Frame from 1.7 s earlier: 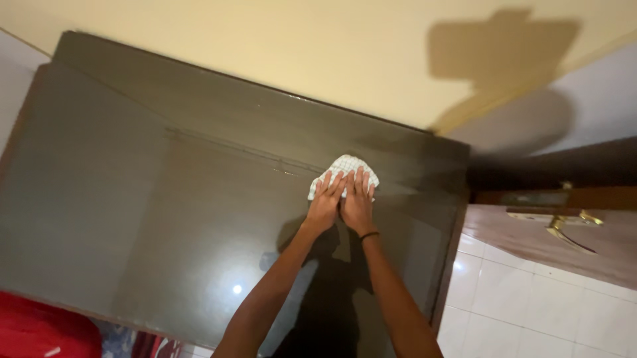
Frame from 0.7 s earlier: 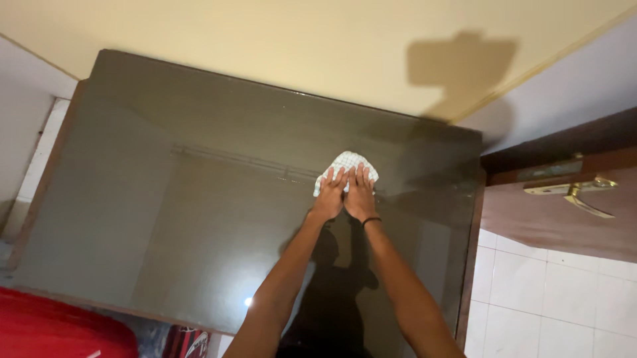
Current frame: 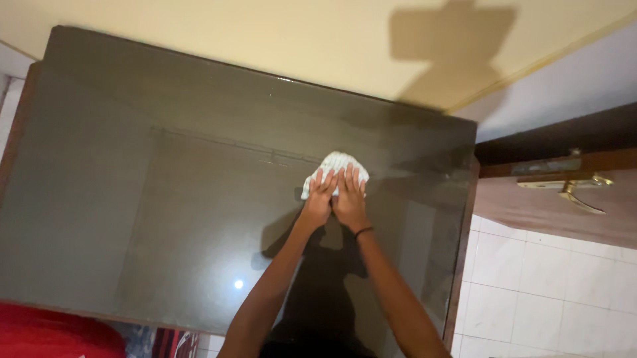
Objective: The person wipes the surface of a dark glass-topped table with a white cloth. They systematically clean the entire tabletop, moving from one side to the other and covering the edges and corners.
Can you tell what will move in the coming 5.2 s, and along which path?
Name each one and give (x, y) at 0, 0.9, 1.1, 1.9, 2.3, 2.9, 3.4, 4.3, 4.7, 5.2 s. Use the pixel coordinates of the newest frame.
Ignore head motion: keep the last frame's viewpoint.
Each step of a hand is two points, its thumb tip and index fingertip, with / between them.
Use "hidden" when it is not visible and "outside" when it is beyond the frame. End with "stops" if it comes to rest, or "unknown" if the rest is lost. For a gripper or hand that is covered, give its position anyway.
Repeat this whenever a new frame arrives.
white checked cloth: (336, 173) (339, 120) (331, 142) (324, 192) (329, 160) (331, 118) (320, 165) (320, 191) (329, 138) (325, 106)
left hand: (331, 196)/(337, 175) (334, 141)/(341, 120) (323, 162)/(335, 140) (315, 213)/(325, 194) (322, 183)/(330, 162) (324, 140)/(333, 119) (312, 185)/(321, 164) (313, 213)/(321, 192) (325, 159)/(331, 138) (320, 127)/(326, 105)
right hand: (335, 195)/(342, 169) (338, 142)/(346, 116) (328, 165)/(336, 140) (324, 217)/(330, 189) (331, 185)/(335, 158) (334, 143)/(337, 118) (326, 183)/(326, 161) (324, 212)/(327, 187) (331, 159)/(336, 135) (328, 124)/(330, 101)

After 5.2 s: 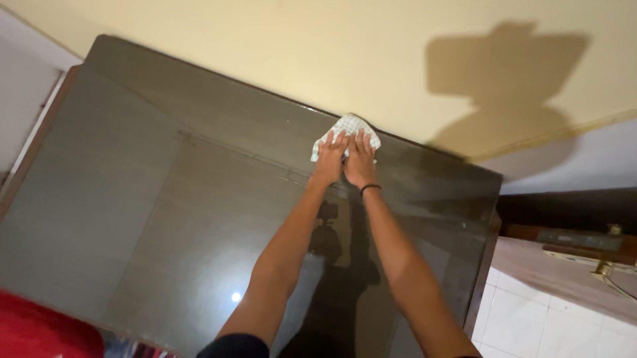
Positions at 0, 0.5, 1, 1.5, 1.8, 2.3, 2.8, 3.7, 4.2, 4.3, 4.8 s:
white checked cloth: (347, 137) (343, 156) (327, 147) (317, 135) (301, 152) (308, 134) (271, 206) (250, 100) (193, 107) (231, 116) (273, 122)
left hand: (339, 157)/(348, 136) (337, 180)/(344, 158) (318, 170)/(327, 147) (306, 150)/(317, 131) (291, 172)/(298, 153) (298, 147)/(306, 127) (260, 226)/(266, 205) (240, 117)/(246, 95) (195, 131)/(197, 108) (235, 136)/(236, 113) (125, 122)/(125, 108)
right hand: (347, 156)/(353, 133) (343, 178)/(350, 154) (324, 168)/(335, 143) (313, 152)/(325, 129) (293, 175)/(305, 153) (301, 155)/(314, 130) (265, 226)/(276, 201) (250, 120)/(258, 96) (198, 131)/(187, 106) (232, 139)/(229, 114) (253, 125)/(275, 112)

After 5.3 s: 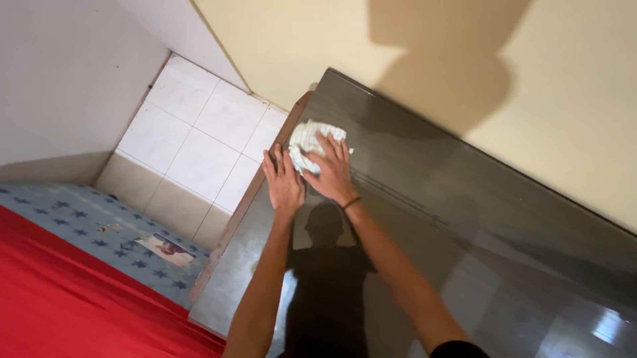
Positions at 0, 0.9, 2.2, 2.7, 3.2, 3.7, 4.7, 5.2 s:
white checked cloth: (318, 145) (348, 95) (313, 151) (308, 200) (410, 169) (518, 206) (597, 285) (563, 288)
left hand: (297, 170)/(285, 150) (299, 172)/(287, 150) (208, 223)/(212, 223) (213, 228)/(214, 228) (298, 255)/(294, 239) (358, 255)/(358, 238) (451, 298)/(455, 278) (478, 319)/(474, 297)
right hand: (304, 171)/(306, 155) (335, 113)/(341, 90) (306, 174)/(300, 151) (301, 222)/(296, 197) (390, 175)/(404, 153) (495, 200)/(518, 185) (571, 271)/(607, 272) (539, 300)/(556, 280)

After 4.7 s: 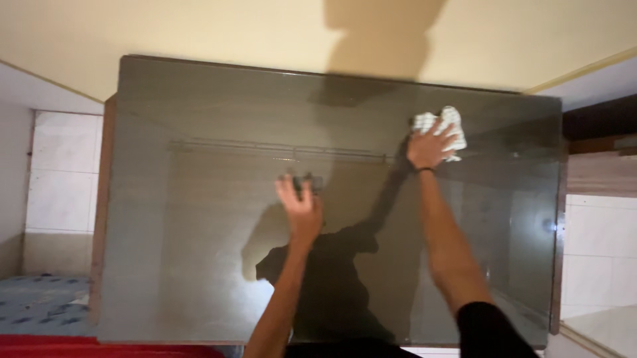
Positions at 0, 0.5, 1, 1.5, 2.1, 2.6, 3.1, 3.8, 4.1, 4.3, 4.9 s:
white checked cloth: (439, 132) (408, 146) (411, 166) (332, 282) (343, 314) (466, 250) (412, 216) (412, 284) (435, 274) (403, 320) (503, 256)
left hand: (315, 198)/(307, 180) (347, 205)/(337, 189) (341, 207)/(334, 191) (318, 239)/(347, 230) (316, 260)/(337, 251) (292, 291)/(293, 284) (294, 321)/(298, 316) outside outside (393, 353)/(393, 347) (482, 351)/(468, 335)
right hand: (417, 131)/(442, 117) (397, 166)/(401, 143) (393, 181)/(401, 164) (330, 301)/(329, 279) (346, 336)/(344, 316) (460, 261)/(478, 252) (393, 235)/(404, 217) (414, 303)/(416, 284) (425, 288)/(430, 270) (406, 346)/(394, 332) (505, 280)/(493, 263)

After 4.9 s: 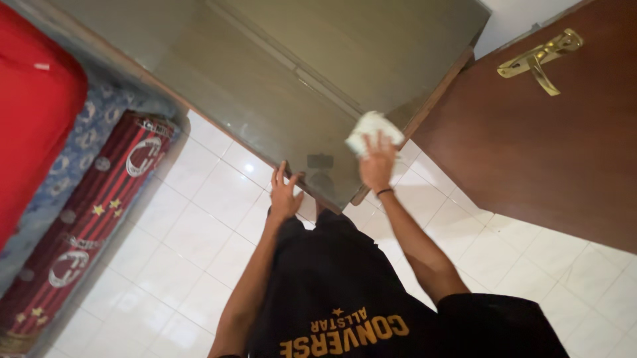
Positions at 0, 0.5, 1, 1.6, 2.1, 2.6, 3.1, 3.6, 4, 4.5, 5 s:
white checked cloth: (375, 135) (412, 131) (361, 178) (459, 83) (348, 155) (416, 75) (343, 134) (367, 123) (322, 166) (344, 106) (374, 98)
left hand: (301, 195)/(301, 176) (307, 194)/(306, 181) (305, 192)/(306, 186) (335, 186)/(336, 181) (332, 174)/(318, 170) (337, 184)/(320, 175) (325, 192)/(316, 184) (287, 196)/(275, 199) (296, 190)/(294, 185) (307, 186)/(305, 183) (274, 177)/(277, 176)
right hand: (361, 157)/(364, 135) (407, 148)/(403, 130) (368, 200)/(354, 184) (439, 93)/(452, 75) (353, 170)/(344, 160) (403, 91)/(409, 71) (346, 154)/(337, 140) (357, 140)/(361, 119) (329, 186)/(316, 168) (332, 124)/(338, 103) (369, 118)/(369, 97)

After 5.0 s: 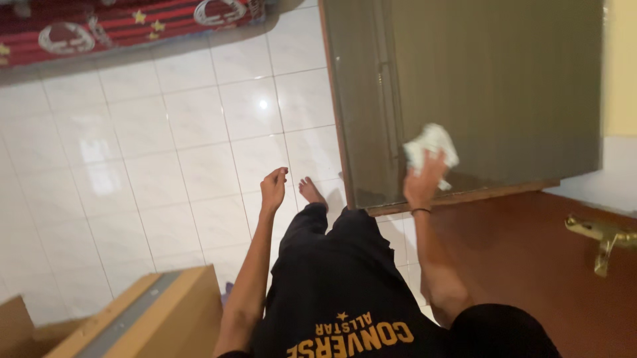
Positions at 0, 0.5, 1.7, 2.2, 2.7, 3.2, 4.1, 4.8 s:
white checked cloth: (431, 152) (383, 98) (351, 132) (401, 92) (456, 123) (307, 83) (310, 11) outside
left hand: (282, 170)/(285, 169) (301, 169)/(301, 154) (315, 169)/(286, 131) (314, 116)/(307, 85) (304, 116)/(316, 93) (270, 62)/(275, 39) outside outside
right hand: (413, 168)/(427, 149) (360, 112)/(372, 93) (342, 157)/(341, 132) (376, 109)/(394, 84) (429, 126)/(454, 111) (292, 115)/(288, 83) (296, 44)/(293, 8) outside

